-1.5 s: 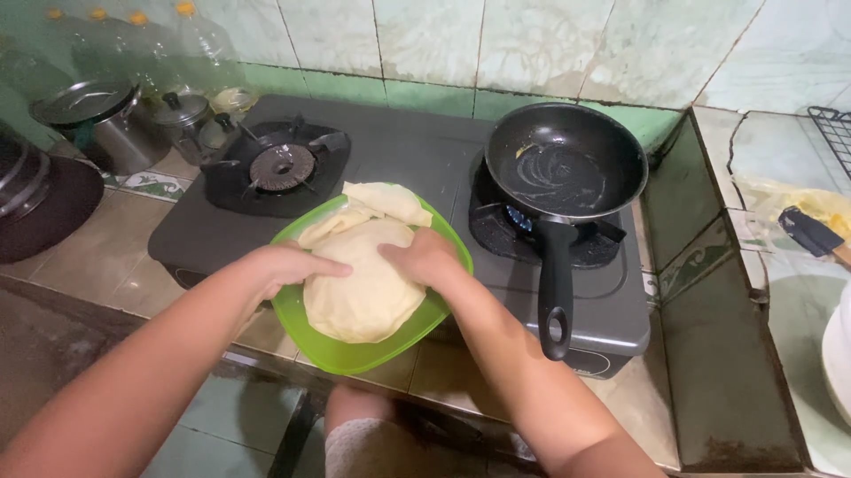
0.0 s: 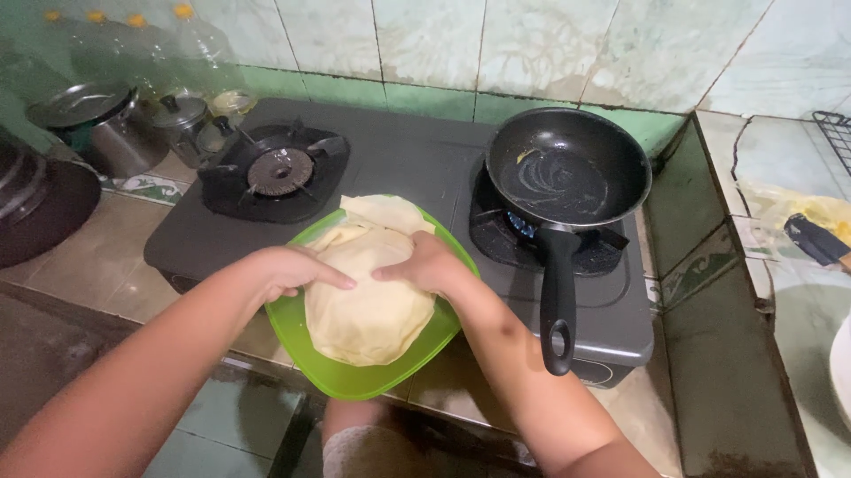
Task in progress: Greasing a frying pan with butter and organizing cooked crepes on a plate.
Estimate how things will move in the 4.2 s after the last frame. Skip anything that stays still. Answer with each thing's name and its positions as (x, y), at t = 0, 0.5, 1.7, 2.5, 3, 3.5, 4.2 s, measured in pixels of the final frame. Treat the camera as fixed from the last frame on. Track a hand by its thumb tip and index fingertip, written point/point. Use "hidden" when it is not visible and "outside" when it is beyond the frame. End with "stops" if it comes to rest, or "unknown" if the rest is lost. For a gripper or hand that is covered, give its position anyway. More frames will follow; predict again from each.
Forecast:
stack of cooked crepes: (367, 296) (367, 295) (351, 267) (303, 299) (323, 352) (641, 377) outside
left hand: (353, 287)/(341, 268) (348, 283)/(359, 264) (337, 282)/(352, 194) (292, 253)/(327, 182) (128, 261)/(316, 304) unknown
right hand: (376, 278)/(400, 249) (378, 276)/(390, 243) (373, 288)/(366, 232) (334, 298)/(330, 264) (447, 404)/(376, 304) (765, 392)/(655, 323) outside

